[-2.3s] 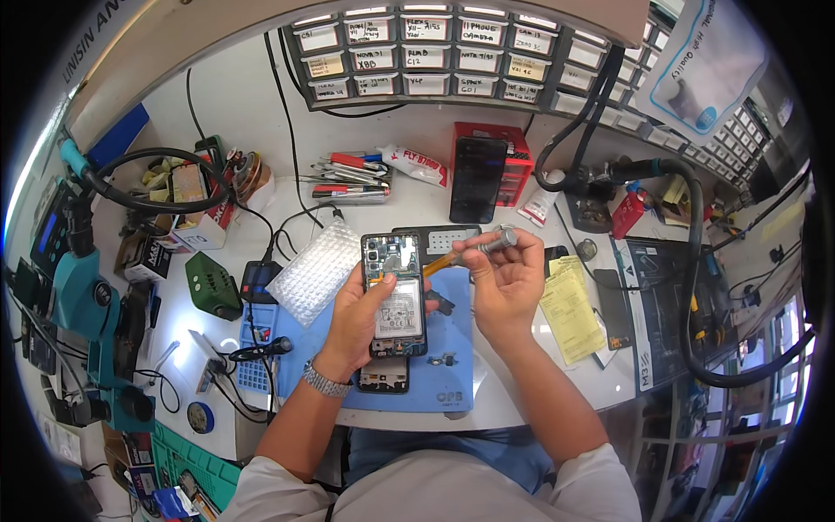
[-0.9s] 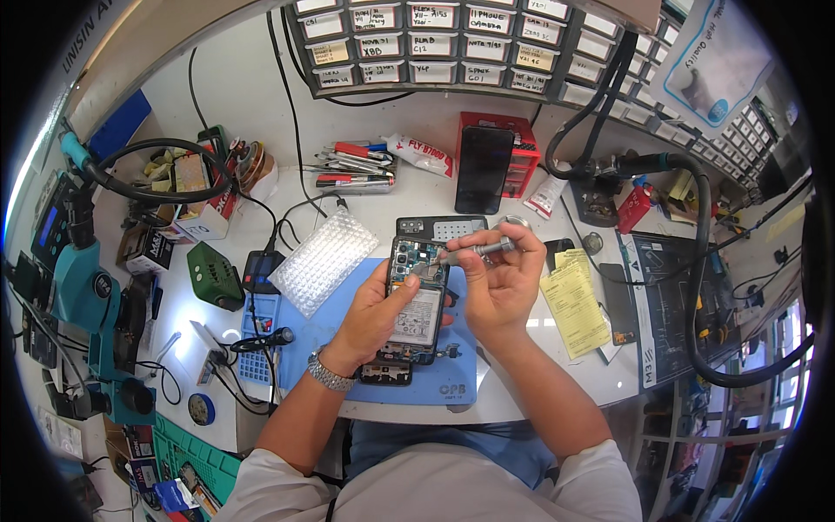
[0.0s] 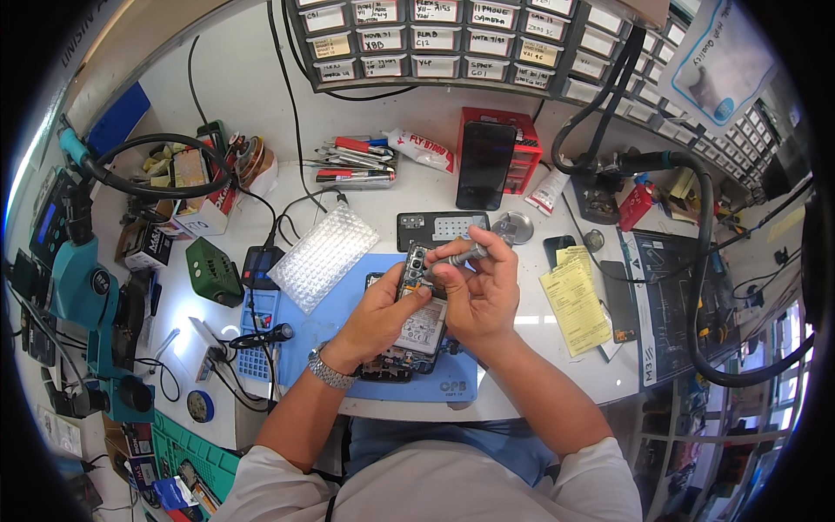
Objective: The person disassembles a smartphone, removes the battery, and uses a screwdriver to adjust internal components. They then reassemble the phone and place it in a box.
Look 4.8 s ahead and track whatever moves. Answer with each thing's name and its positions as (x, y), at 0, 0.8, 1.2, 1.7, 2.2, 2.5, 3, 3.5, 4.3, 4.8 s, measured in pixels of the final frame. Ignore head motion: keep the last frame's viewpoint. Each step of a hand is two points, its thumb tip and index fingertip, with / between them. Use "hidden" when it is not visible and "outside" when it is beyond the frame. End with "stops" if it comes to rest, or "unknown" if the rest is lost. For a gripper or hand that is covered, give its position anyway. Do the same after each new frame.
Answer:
opened smartphone with exposed battery: (420, 311) (422, 329) (421, 327) (417, 327) (419, 321) (389, 284) (361, 266) stops
gray precision screwdriver: (458, 258) (431, 274) (429, 274) (428, 273) (437, 266) (460, 264) (514, 208) (526, 197) (540, 181) hidden
phone motherboard with cameras: (417, 269) hidden hidden hidden hidden (388, 247) (344, 232) stops
left hand: (427, 290)/(434, 264) (427, 329)/(431, 272) (426, 326)/(435, 278) (428, 327)/(435, 283) (425, 323)/(434, 273) (391, 291)/(397, 251) (361, 269)/(363, 233) stops
right hand: (437, 271)/(468, 227) (433, 288)/(427, 241) (428, 287)/(427, 237) (431, 286)/(428, 236) (431, 285)/(444, 221) (453, 285)/(459, 217) (465, 231)/(485, 197) (452, 173)/(518, 167) (484, 183)/(529, 171) (451, 183)/(518, 170)

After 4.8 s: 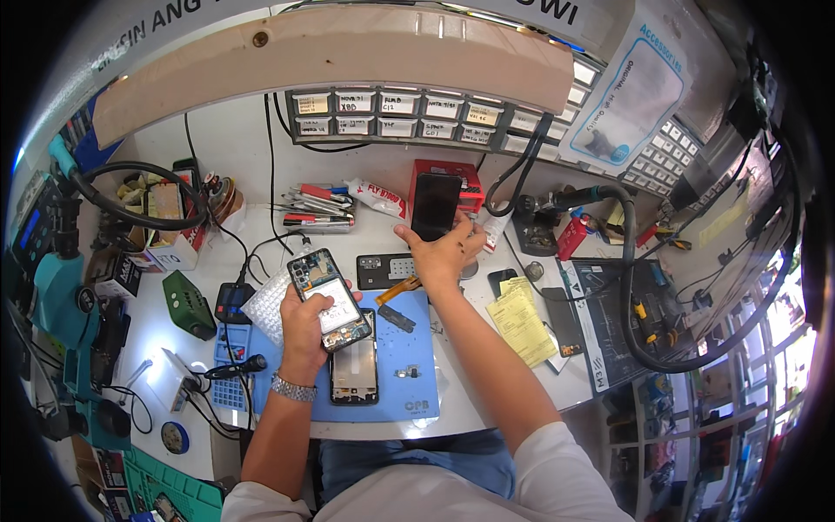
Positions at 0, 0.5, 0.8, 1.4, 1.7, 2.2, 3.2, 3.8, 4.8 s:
opened smartphone with exposed battery: (329, 300) (329, 301) (328, 300) (328, 300) (329, 301) (330, 302) (330, 302) (344, 304) (370, 323)
gray precision screwdriver: hidden hidden hidden hidden hidden hidden hidden (456, 240) (440, 268)
phone motherboard with cameras: (313, 269) (313, 270) (311, 269) (313, 271) (315, 270) (316, 270) (316, 271) (336, 269) (372, 289)
left hand: (329, 301)/(327, 274) (328, 302)/(328, 272) (328, 302)/(328, 271) (329, 302)/(330, 273) (329, 303)/(330, 273) (329, 304)/(330, 274) (330, 304)/(331, 273) (345, 293)/(345, 272) (372, 305)/(378, 289)
right hand: (404, 228)/(463, 214) (412, 220)/(463, 214) (417, 224)/(474, 214) (446, 244)/(445, 238) (431, 256)/(427, 246) (441, 251)/(438, 238) (446, 242)/(445, 223) (440, 263)/(435, 236) (414, 278)/(452, 242)

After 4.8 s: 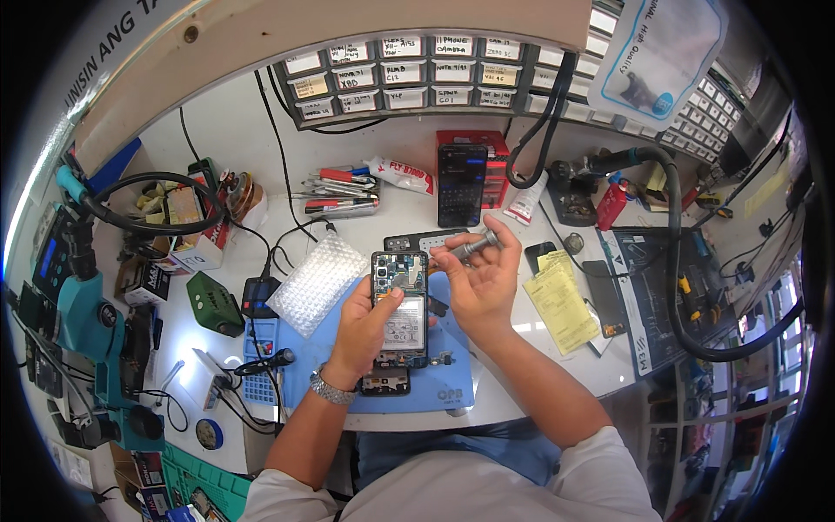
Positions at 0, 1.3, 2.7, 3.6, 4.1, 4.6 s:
opened smartphone with exposed battery: (399, 309) (363, 285) (372, 318) (365, 311) (368, 310) (376, 318)
gray precision screwdriver: (470, 247) (443, 280) (441, 276) hidden hidden hidden
metal tweezers: hidden hidden hidden (352, 201) (333, 192) (251, 276)
phone motherboard with cameras: (399, 273) (349, 245) (360, 279) (353, 278) (354, 278) hidden
black power cable: (283, 163) (283, 163) (283, 163) (283, 163) (283, 163) (254, 218)
left hand: (399, 290)/(406, 273) (358, 283)/(369, 251) (366, 303)/(377, 280) (359, 297)/(362, 278) (362, 297)/(366, 277) (364, 289)/(366, 272)
right hand: (442, 259)/(481, 217) (443, 290)/(444, 275) (443, 282)/(447, 271) (366, 205)/(366, 201) (352, 197)/(348, 179) (267, 262)/(252, 254)

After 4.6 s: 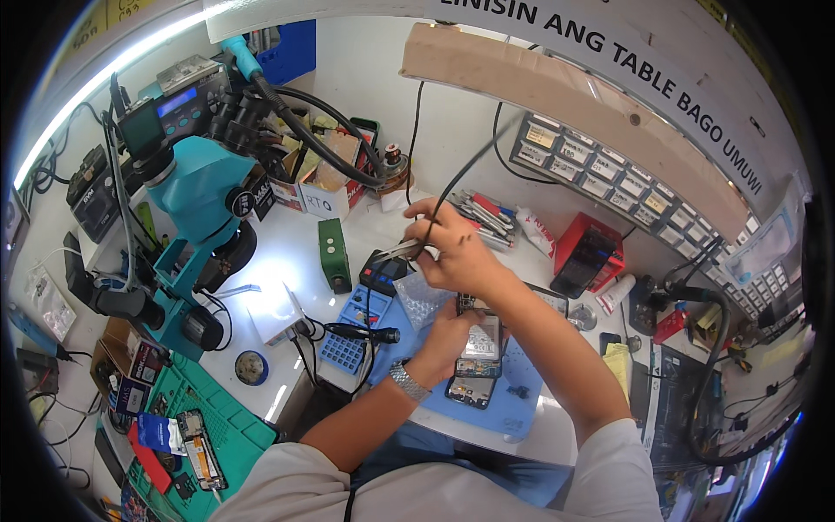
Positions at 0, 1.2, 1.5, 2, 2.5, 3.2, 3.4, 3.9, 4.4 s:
opened smartphone with exposed battery: (479, 337) (478, 332) (475, 331) (478, 336) (475, 335) (476, 314) (475, 339) (482, 331) (482, 334)
metal tweezers: (399, 251) (473, 223) (498, 197) (417, 222) (337, 263) (335, 237) (402, 261) (565, 318) (563, 327)
small green box fan: (334, 256) (334, 256) (334, 256) (334, 256) (334, 256) (335, 235) stops
black power cable: (440, 206) (507, 230) (489, 196) (531, 239) stops
left hand: (483, 309)/(486, 296) (483, 316)/(488, 306) (478, 317)/(482, 306) (480, 310)/(486, 303) (481, 312)/(481, 305) (475, 321)/(484, 315) (477, 310)/(481, 299) (486, 318)/(493, 300) (483, 319)/(494, 303)
right hand: (420, 246)/(414, 233) (479, 234)/(463, 246) (494, 189)/(485, 200) (396, 224)/(412, 215) (342, 275)/(340, 249) (362, 267)/(354, 236) (472, 270)/(459, 250) (548, 317)/(550, 297) (542, 323)/(548, 315)

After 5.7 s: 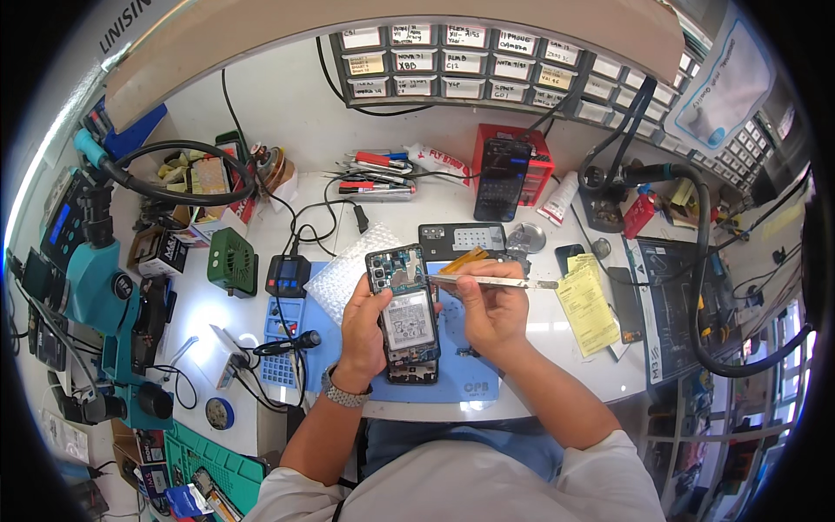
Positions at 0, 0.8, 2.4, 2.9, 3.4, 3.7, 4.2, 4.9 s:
opened smartphone with exposed battery: (403, 304) (408, 317) (407, 323) (406, 319) (407, 321) (410, 320) (411, 319) (422, 320)
metal tweezers: (496, 281) (499, 291) (497, 272) (494, 267) (485, 264) (484, 265) (479, 265) (488, 265)
phone motherboard with cameras: (395, 268) (401, 276) (405, 281) (404, 280) (404, 282) (406, 280) (406, 279) (423, 290)
left hand: (388, 291)/(405, 266) (386, 297)/(408, 271) (386, 298)/(412, 272) (401, 301)/(410, 271) (409, 307)/(413, 274) (414, 305)/(416, 273) (413, 302)/(412, 269) (432, 318)/(424, 274)
right hand: (459, 285)/(474, 271) (461, 292)/(479, 281) (474, 272)/(482, 267) (475, 266)/(480, 258) (477, 260)/(468, 263) (477, 259)/(456, 261) (475, 255)/(455, 259) (442, 287)/(456, 270)

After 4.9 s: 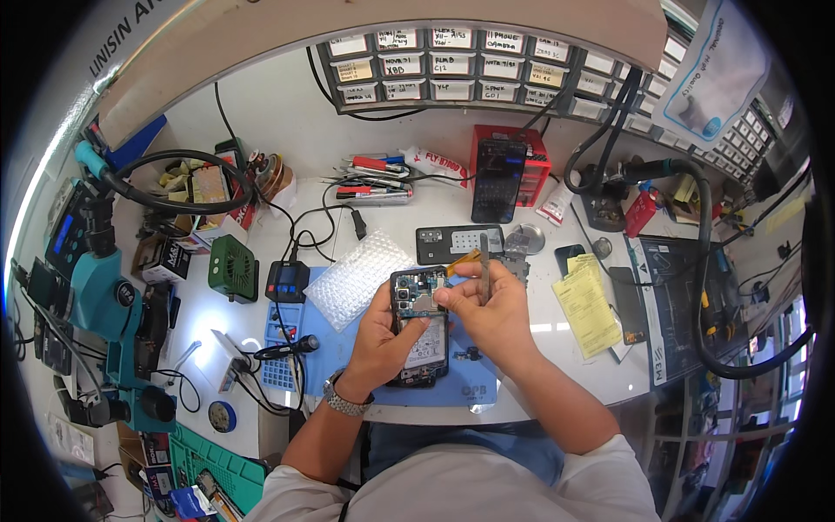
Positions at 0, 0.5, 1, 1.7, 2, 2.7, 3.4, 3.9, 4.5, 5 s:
opened smartphone with exposed battery: (419, 324) (415, 323) (414, 317) (415, 317) (407, 312) (373, 256) (389, 259) (402, 263) (409, 264) (409, 264)
gray precision screwdriver: hidden hidden hidden hidden hidden hidden hidden (487, 245) (467, 274) (468, 275)
metal tweezers: (484, 268) (493, 253) (491, 258) (475, 258) (463, 254) (492, 241) (483, 258) hidden hidden hidden
phone motherboard with cameras: (419, 294) (433, 278) (432, 281) (414, 280) (401, 271) (350, 223) (371, 226) (385, 230) stops
left hand: (429, 322)/(420, 277) (419, 324)/(412, 281) (415, 314)/(408, 275) (404, 301)/(409, 270) (403, 285)/(406, 266) (366, 231)/(364, 220) (387, 248)/(383, 228) (403, 255)/(397, 234) (412, 256)/(401, 233) (412, 255)/(402, 232)
right hand: (438, 291)/(453, 274) (455, 274)/(458, 265) (454, 277)/(458, 268) (438, 279)/(440, 267) (437, 271)/(438, 267) (480, 279)/(479, 253) (482, 283)/(489, 277) (478, 263)/(490, 242) (455, 287)/(479, 237) (454, 290)/(477, 242)

